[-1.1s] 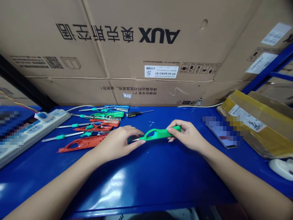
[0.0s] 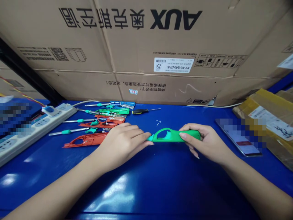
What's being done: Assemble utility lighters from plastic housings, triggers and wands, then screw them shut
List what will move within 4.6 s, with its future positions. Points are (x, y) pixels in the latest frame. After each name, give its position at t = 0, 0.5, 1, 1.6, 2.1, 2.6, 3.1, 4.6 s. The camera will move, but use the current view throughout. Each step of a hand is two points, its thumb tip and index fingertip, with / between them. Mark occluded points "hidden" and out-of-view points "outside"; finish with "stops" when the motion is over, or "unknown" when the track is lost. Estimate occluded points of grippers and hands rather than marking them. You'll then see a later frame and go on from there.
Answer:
green utility lighter with metal wand: (170, 136) (170, 138) (170, 139) (163, 141) (157, 147) stops
left hand: (152, 143)/(150, 136) (153, 145)/(151, 139) (153, 146)/(150, 142) (145, 147)/(143, 145) (156, 153)/(159, 144) (155, 152)/(158, 144) (154, 153)/(158, 145) (156, 152)/(160, 146)
right hand: (179, 134)/(179, 136) (176, 133)/(177, 137) (175, 134)/(178, 140) (170, 145)/(171, 138) (163, 137)/(160, 136) (159, 123)/(159, 124) (159, 123)/(160, 124) (167, 143)/(167, 144)

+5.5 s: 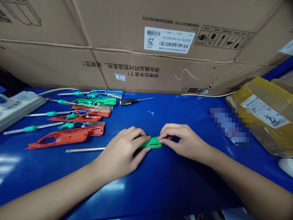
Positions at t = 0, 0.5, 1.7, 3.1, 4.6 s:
right hand: (161, 139)/(160, 143) (162, 141)/(158, 145) (158, 138)/(161, 140) (158, 138)/(160, 139) (157, 136)/(160, 137)

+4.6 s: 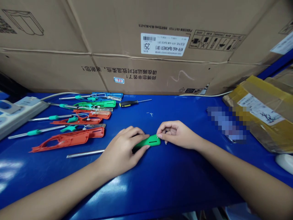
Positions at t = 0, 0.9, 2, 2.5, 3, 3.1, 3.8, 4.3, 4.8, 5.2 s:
black and yellow screwdriver: (134, 103) (134, 103) (134, 103) (134, 103) (134, 103) (134, 103) (134, 103) (134, 103) (129, 104) (165, 89)
small silver screw: (157, 136) (158, 138) hidden hidden hidden hidden (160, 141) (163, 144) stops
left hand: (148, 145)/(152, 138) (149, 146)/(153, 138) (150, 150)/(155, 143) stops
right hand: (156, 136)/(159, 137) (160, 137)/(161, 141) (162, 144)/(165, 148) (162, 142)/(168, 146) (161, 139)/(169, 144) (160, 140)/(169, 144) (161, 140)/(167, 144) (161, 131)/(165, 137) (127, 107)/(126, 102) (157, 82)/(157, 80)

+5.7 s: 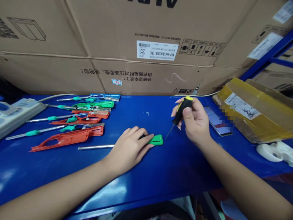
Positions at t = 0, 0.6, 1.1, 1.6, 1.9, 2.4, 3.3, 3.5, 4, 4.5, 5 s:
black and yellow screwdriver: (179, 116) (179, 117) (177, 118) (179, 116) (177, 120) (173, 115) (179, 118) (177, 120) (178, 121) (177, 119) (174, 120)
right hand: (182, 106)/(178, 103) (183, 111)/(181, 107) (180, 114)/(179, 110) (173, 112)/(176, 106) (184, 110)/(178, 108) (169, 109)/(174, 106) (195, 95)/(179, 108) (189, 102)/(178, 113) (179, 111)/(177, 114) (181, 107)/(176, 108) (182, 109)/(168, 113)

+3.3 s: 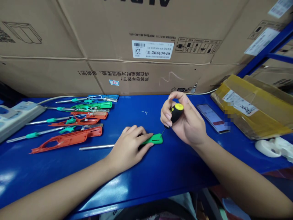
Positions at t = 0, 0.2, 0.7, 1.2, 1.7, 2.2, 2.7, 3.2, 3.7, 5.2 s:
right hand: (188, 94)/(174, 107) (182, 101)/(173, 112) (173, 110)/(172, 113) (175, 106)/(171, 108) (176, 108)/(163, 113) (175, 110)/(170, 117) (176, 117)/(170, 116) (179, 107)/(169, 110) (179, 102)/(164, 112) (175, 113)/(164, 119)

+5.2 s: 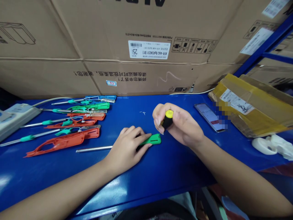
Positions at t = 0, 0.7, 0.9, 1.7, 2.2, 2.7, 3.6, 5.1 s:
right hand: (172, 113)/(161, 119) (169, 112)/(166, 113) (175, 105)/(161, 112) (169, 112)/(168, 112) (171, 114)/(166, 114) (171, 113)/(164, 115) (166, 118)/(168, 116) (172, 110)/(164, 120)

